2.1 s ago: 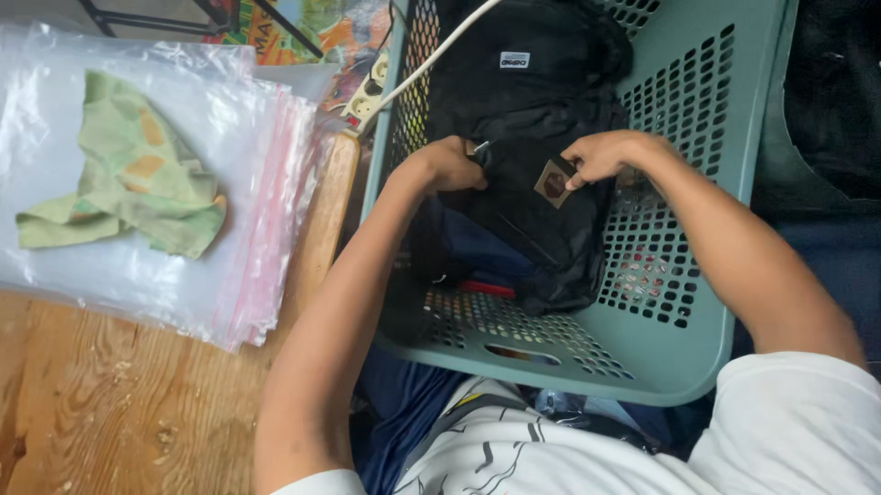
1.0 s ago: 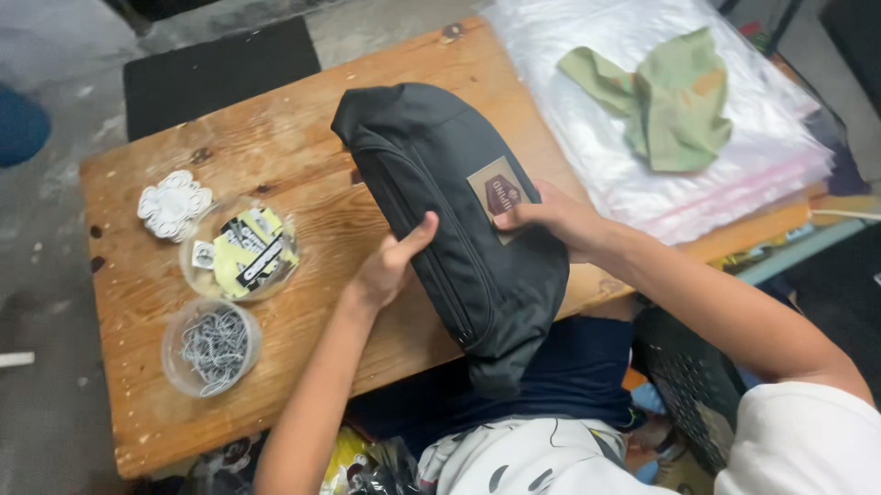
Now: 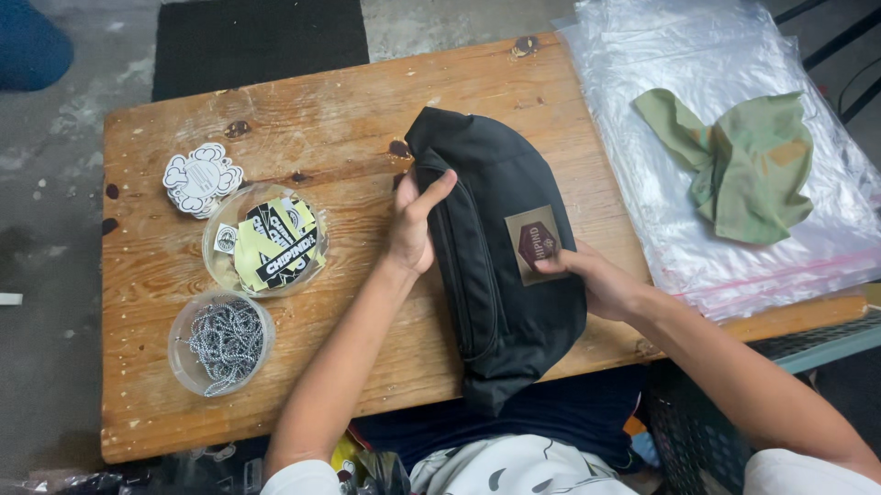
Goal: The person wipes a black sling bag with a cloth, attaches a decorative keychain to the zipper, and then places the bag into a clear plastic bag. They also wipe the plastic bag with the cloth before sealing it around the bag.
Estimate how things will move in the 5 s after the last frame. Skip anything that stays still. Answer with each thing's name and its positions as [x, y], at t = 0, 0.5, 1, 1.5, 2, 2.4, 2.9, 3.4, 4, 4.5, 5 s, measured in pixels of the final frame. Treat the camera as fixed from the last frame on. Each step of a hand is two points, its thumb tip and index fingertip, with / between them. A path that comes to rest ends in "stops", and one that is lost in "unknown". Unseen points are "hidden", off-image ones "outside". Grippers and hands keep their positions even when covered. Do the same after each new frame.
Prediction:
black sling bag with brown patch: [501, 253] [494, 255] [506, 260] [514, 262] [519, 258] [516, 292] [507, 243] stops
green camouflage cloth: [741, 162] [741, 162] [741, 162] [735, 136] [724, 128] [487, 154] [483, 331] [513, 283] [525, 293] stops
left hand: [457, 166]/[443, 144] [464, 160]/[427, 141] [478, 189]/[406, 150] [505, 246]/[480, 206] [498, 241]/[478, 216] [470, 242]/[464, 207] [439, 237]/[449, 206] [457, 248]/[452, 206] [475, 251]/[451, 252] [488, 226]/[469, 242] [486, 201]/[466, 237]
right hand: [536, 264]/[523, 246] [519, 259]/[533, 259] [539, 252]/[550, 235] [695, 164]/[766, 125] [768, 132]/[751, 93] [469, 207]/[453, 166] [514, 358]/[477, 332] [502, 318]/[476, 294] [526, 299]/[506, 265] stops

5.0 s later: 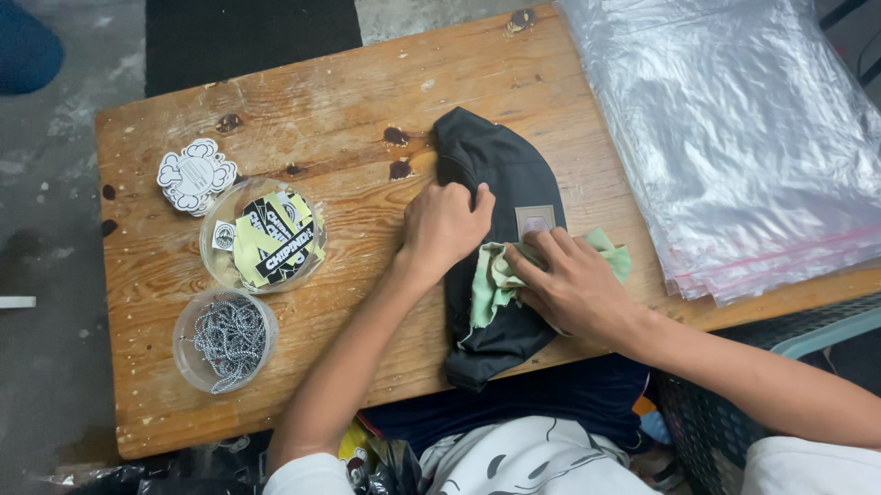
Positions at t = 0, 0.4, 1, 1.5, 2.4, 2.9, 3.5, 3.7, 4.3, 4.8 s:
black sling bag with brown patch: [505, 220] [507, 267] [500, 223] [498, 280] [503, 276] [503, 239] [520, 260] [518, 258] [516, 256] [520, 265]
green camouflage cloth: [523, 272] [507, 184] [536, 260] [515, 220] [530, 207] [553, 263] [518, 169] [518, 128] [497, 103] [496, 123]
left hand: [483, 184]/[464, 222] [459, 200]/[458, 231] [448, 188]/[455, 220] [457, 201]/[441, 190] [472, 198]/[462, 208] [481, 203]/[473, 215] [498, 219]/[477, 188] [495, 218]/[478, 175] [506, 230]/[491, 190] [504, 229]/[491, 193]
right hand: [521, 287]/[507, 253] [528, 205]/[497, 156] [514, 304]/[497, 297] [498, 239]/[487, 203] [505, 218]/[487, 204] [524, 283]/[509, 273] [507, 192]/[485, 169] [519, 138]/[499, 113] [490, 117]/[461, 104] [481, 146]/[446, 142]

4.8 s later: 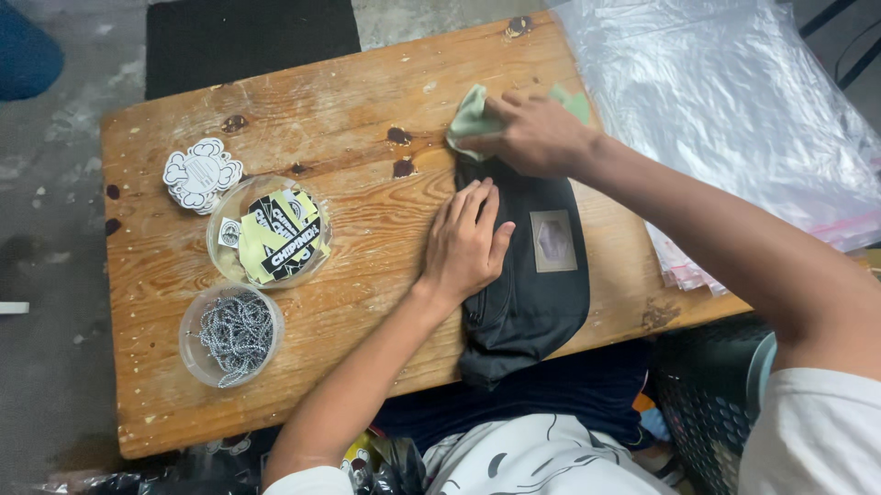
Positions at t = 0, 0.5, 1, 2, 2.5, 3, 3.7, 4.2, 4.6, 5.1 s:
black sling bag with brown patch: [526, 258] [515, 258] [510, 231] [516, 217] [514, 217] [509, 188] [511, 217] [521, 231] [516, 218] [541, 127]
green camouflage cloth: [502, 121] [564, 203] [567, 258] [535, 294] [547, 288] [509, 223] [508, 268] [496, 335] [564, 251] [644, 146]
left hand: [510, 223]/[497, 189] [493, 219]/[498, 187] [499, 214]/[490, 171] [499, 220]/[490, 174] [499, 221]/[491, 174] [486, 231]/[490, 173] [449, 195]/[471, 162] [465, 198]/[478, 165] [494, 236]/[507, 190] [471, 247]/[468, 162]
right hand: [486, 144]/[452, 141] [549, 265]/[531, 224] [561, 284]/[544, 251] [544, 355]/[521, 328] [538, 349]/[532, 327] [517, 278]/[496, 249] [521, 315]/[503, 311] [520, 339]/[501, 331] [590, 308]/[547, 249] [608, 55]/[645, 102]

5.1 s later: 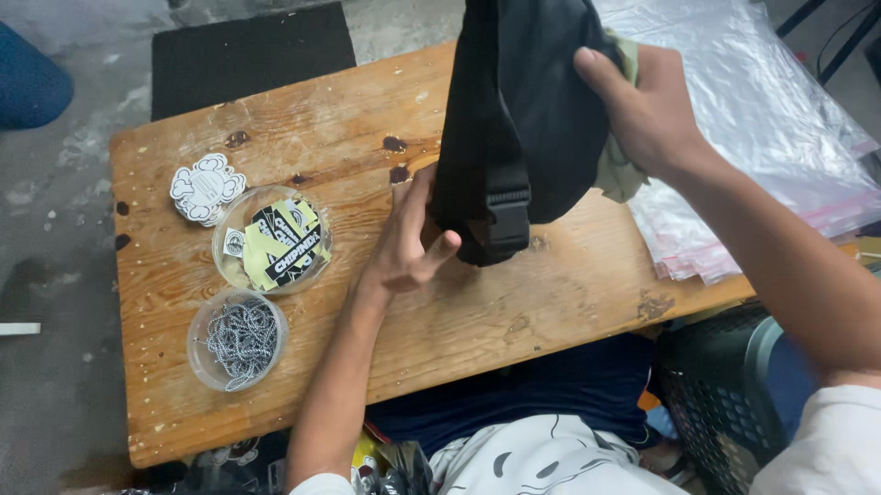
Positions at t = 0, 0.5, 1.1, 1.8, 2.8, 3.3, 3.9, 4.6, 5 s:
black sling bag with brown patch: [520, 124] [499, 195] [493, 218] [496, 198] [510, 204] [516, 190] [515, 196] [517, 201] [508, 203]
green camouflage cloth: [619, 138] [561, 134] [490, 162] [522, 195] [534, 75] [601, 110] [618, 102] [695, 49] [711, 121]
left hand: [457, 237]/[454, 161] [486, 216]/[466, 195] [466, 228]/[447, 190] [457, 204]/[461, 199] [485, 223]/[465, 187] [548, 175]/[492, 167] [517, 187]/[502, 160] [507, 181]/[497, 153] [473, 193]/[458, 195]
right hand: [578, 54]/[617, 96] [531, 126]/[548, 122] [492, 209]/[484, 193] [493, 252]/[505, 232] [550, 95]/[556, 92] [613, 114]/[616, 99] [651, 107]/[647, 79] [712, 80]/[723, 45] [572, 154]/[594, 137]

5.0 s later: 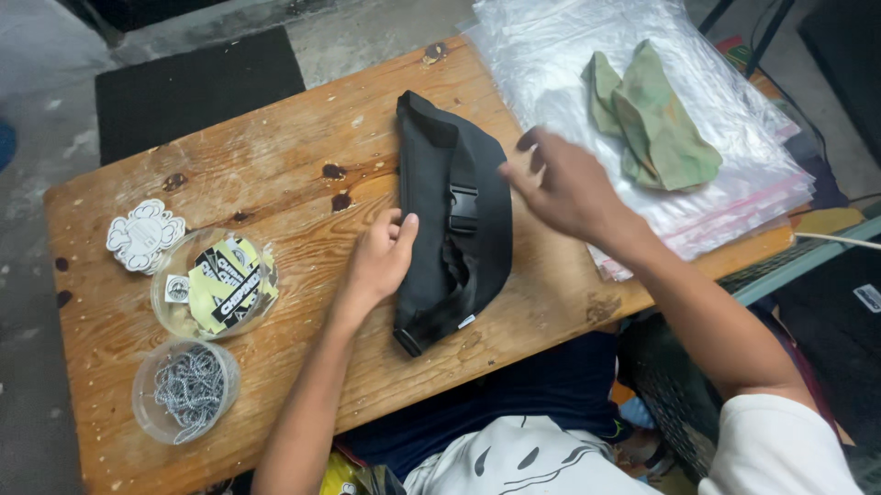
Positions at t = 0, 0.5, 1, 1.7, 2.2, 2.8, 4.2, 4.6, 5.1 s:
black sling bag with brown patch: [453, 220] [419, 196] [432, 227] [426, 243] [415, 231] stops
skull-and-crossbones tag: hidden hidden hidden hidden hidden hidden [142, 246] [448, 244] [479, 252]
thin metal ball chain: hidden hidden hidden hidden hidden [109, 375] [189, 170] [500, 227] [522, 264]
left hand: [413, 216]/[403, 217] [391, 238]/[421, 205] [422, 281]/[421, 245] [403, 295]/[405, 261] [72, 388]/[88, 377] [38, 353]/[65, 343] [180, 296]/[61, 226] [491, 276]/[450, 198] [502, 278]/[476, 211]
right hand: [502, 171]/[524, 150] [418, 241]/[439, 214] [438, 246]/[437, 224] [466, 262]/[494, 253] [195, 359]/[179, 352] [96, 335]/[76, 349] [177, 173]/[205, 195] [477, 213]/[471, 209] [513, 243]/[501, 237]

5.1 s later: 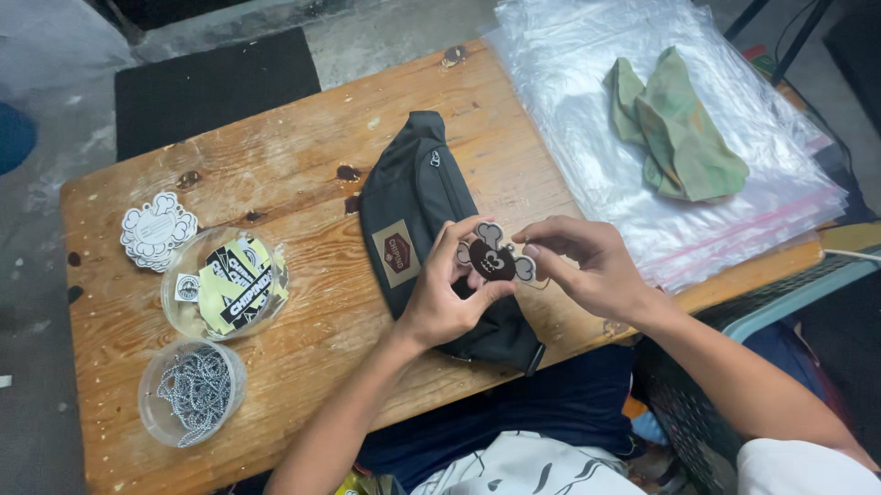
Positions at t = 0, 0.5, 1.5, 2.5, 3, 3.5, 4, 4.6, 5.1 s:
skull-and-crossbones tag: [493, 258] [491, 267] [490, 266] [490, 262] [491, 264] [491, 265] [487, 265] [466, 284] [455, 287]
thin metal ball chain: [537, 272] [545, 263] [529, 257] [531, 263] [534, 270] [535, 269] [511, 266] [534, 281] [518, 281]
left hand: [516, 286]/[491, 217] [494, 275]/[492, 238] [494, 273]/[492, 236] [492, 268]/[489, 233] [493, 271]/[489, 233] [497, 273]/[496, 236] [495, 273]/[495, 240] [458, 268]/[477, 257] [446, 272]/[464, 262]
right hand: [528, 251]/[515, 244] [517, 255]/[507, 248] [517, 255]/[520, 230] [517, 248]/[511, 248] [519, 255]/[513, 257] [518, 255]/[509, 255] [513, 265]/[505, 254] [539, 241]/[536, 256] [542, 263]/[549, 263]

